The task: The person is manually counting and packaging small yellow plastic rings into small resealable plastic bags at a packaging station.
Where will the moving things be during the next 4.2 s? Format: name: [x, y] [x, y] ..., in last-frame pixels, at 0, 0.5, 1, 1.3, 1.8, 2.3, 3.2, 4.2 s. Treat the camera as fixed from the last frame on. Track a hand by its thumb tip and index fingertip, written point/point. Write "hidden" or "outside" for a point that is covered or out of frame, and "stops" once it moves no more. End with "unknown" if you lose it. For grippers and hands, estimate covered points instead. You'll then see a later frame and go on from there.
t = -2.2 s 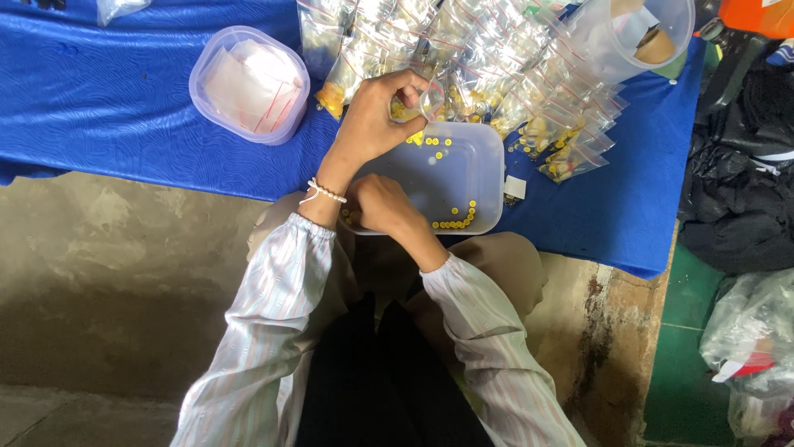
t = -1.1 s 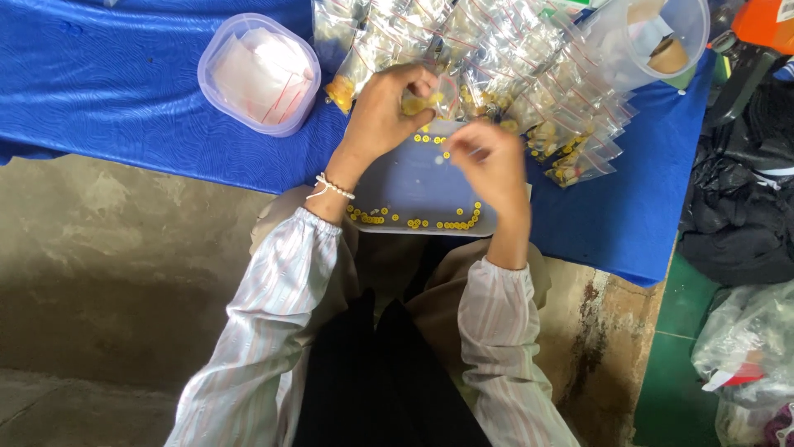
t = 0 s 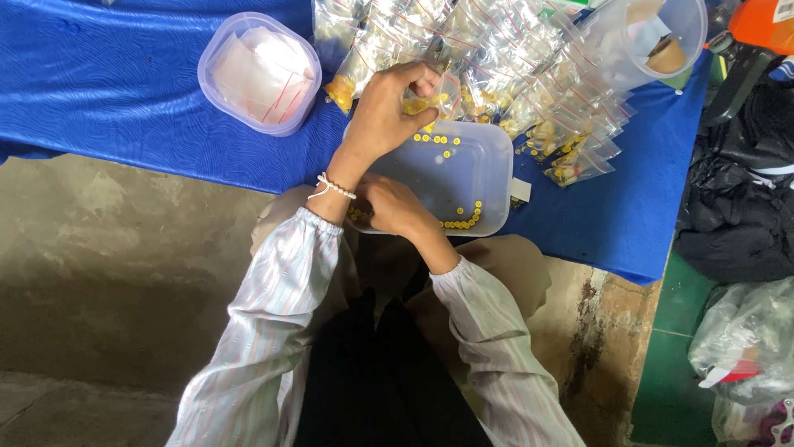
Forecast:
small clear zip bag of yellow rings: [434, 98] [434, 99] [434, 107] [437, 117] [437, 102] stops
left hand: [434, 110]/[437, 88] [433, 112]/[437, 93] [427, 118]/[433, 99] [435, 130]/[440, 111] [434, 115]/[439, 98] stops
right hand: [373, 209]/[351, 198] [367, 208]/[363, 206] [423, 150]/[424, 151] [458, 121]/[460, 113] [377, 212]/[381, 214] [363, 213]/[367, 208] [380, 210]/[380, 216] [385, 212]/[383, 212]

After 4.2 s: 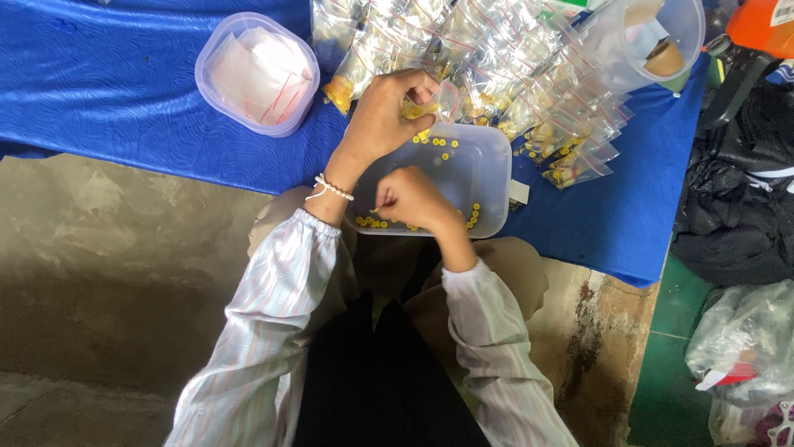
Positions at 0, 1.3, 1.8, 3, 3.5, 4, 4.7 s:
small clear zip bag of yellow rings: [434, 103] [448, 115] [437, 113] [437, 100] [435, 104] [441, 120] [439, 115]
left hand: [432, 116]/[434, 98] [440, 148]/[441, 115] [451, 132]/[453, 95] [457, 120]/[448, 78] [456, 126]/[449, 86] [455, 151]/[442, 117] [456, 143]/[449, 103]
right hand: [383, 212]/[381, 213] [479, 109]/[477, 107] [453, 118]/[449, 114] [385, 219]/[400, 216] [399, 193]/[404, 190] [467, 123]/[476, 115] [390, 218]/[397, 212]

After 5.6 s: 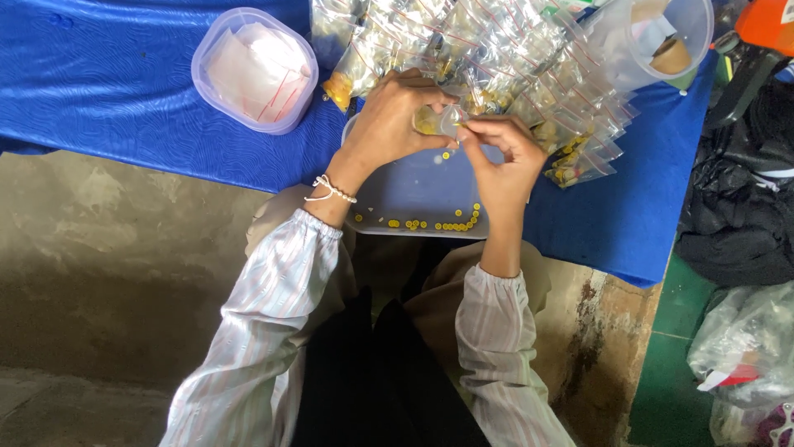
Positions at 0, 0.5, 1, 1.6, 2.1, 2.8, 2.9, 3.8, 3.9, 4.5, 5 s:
small clear zip bag of yellow rings: [439, 119] [439, 112] [440, 112] [442, 114] [431, 102] [429, 112] [426, 110] [418, 119] [425, 117] [431, 117] [430, 124]
translucent rectangular plastic tub: [424, 180] [424, 180] [424, 180] [424, 180] [424, 180] [449, 164] [450, 192] [426, 164] [422, 165] [419, 171] [419, 171]
left hand: [455, 146]/[453, 106] [459, 137]/[453, 97] [462, 137]/[455, 97] [455, 136]/[451, 101] [460, 127]/[455, 85] [441, 122]/[440, 72] [437, 120]/[438, 71] [428, 123]/[433, 75] [438, 125]/[439, 82] [449, 148]/[446, 113] [444, 150]/[445, 116]
right hand: [463, 128]/[467, 121] [395, 212]/[379, 214] [372, 208]/[369, 208] [447, 145]/[456, 146] [511, 163]/[535, 143] [520, 189]/[521, 172] [527, 194]/[525, 176] [482, 190]/[480, 183] [484, 188]/[484, 180] [470, 206]/[472, 190] [478, 199]/[471, 203]

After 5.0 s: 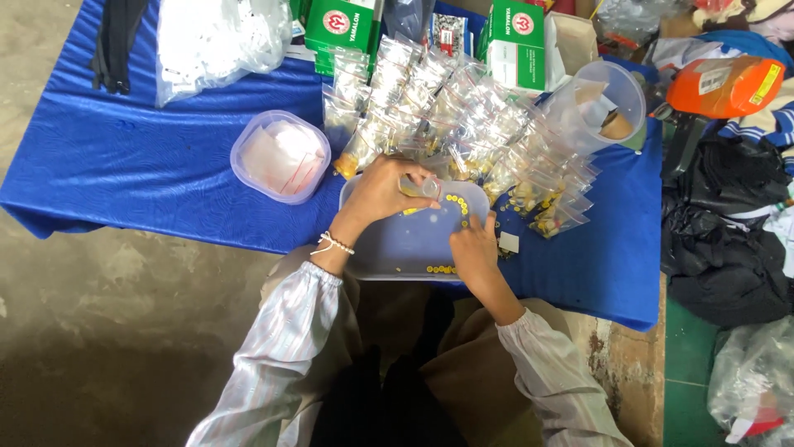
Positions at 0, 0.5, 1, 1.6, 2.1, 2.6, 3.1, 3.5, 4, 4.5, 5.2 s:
right hand: [468, 250]/[463, 254] [462, 250]/[458, 252] [448, 206]/[453, 201] [447, 201]/[453, 190] [467, 256]/[463, 248] [468, 249]/[463, 250] [445, 208]/[450, 202] [462, 251]/[457, 242] [468, 248]/[463, 247] [455, 235]/[457, 233] [460, 265]/[459, 258]

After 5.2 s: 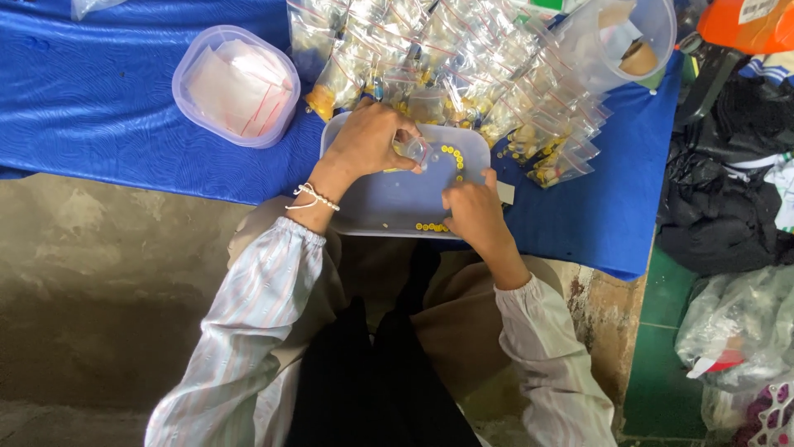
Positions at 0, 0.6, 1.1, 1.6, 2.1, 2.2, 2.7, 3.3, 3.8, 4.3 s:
right hand: [452, 219]/[452, 212] [452, 207]/[450, 214] [443, 183]/[446, 181] [443, 203]/[445, 198] [440, 217]/[454, 220] [439, 210]/[454, 223] [457, 207]/[455, 222] [456, 215]/[456, 221] [441, 170]/[448, 162] [472, 172]/[466, 161]

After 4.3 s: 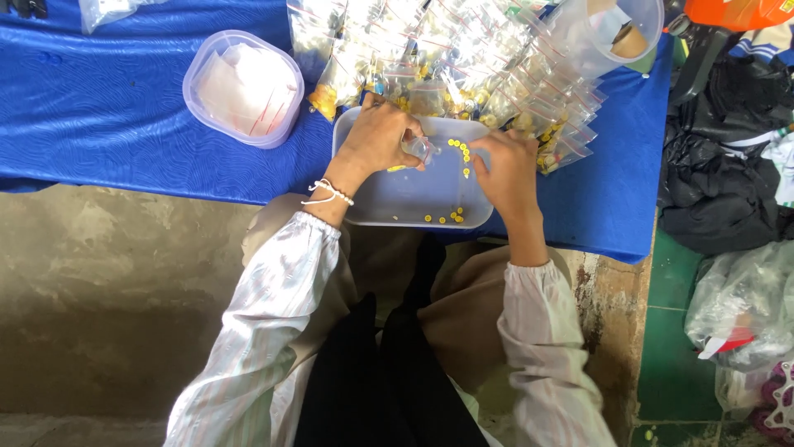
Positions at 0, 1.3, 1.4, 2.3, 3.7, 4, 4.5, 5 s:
small clear zip bag of yellow rings: [416, 150] [412, 151] [412, 150] [411, 149] [417, 152] [417, 152] [421, 157] [399, 89]
translucent rectangular plastic tub: [413, 170] [413, 170] [413, 170] [413, 170] [413, 170] [413, 170] [413, 170] [442, 187]
left hand: [416, 166]/[420, 140] [411, 165]/[416, 139] [410, 165]/[416, 139] [414, 164]/[423, 142] [414, 167]/[420, 140] [415, 170]/[423, 143] [427, 173]/[432, 151] [400, 78]/[390, 53]
right hand: [477, 158]/[470, 147] [466, 155]/[467, 164] [467, 154]/[467, 165] [427, 152]/[424, 141] [464, 216]/[468, 211] [461, 206]/[465, 202] [475, 146]/[488, 139] [504, 205]/[495, 192]

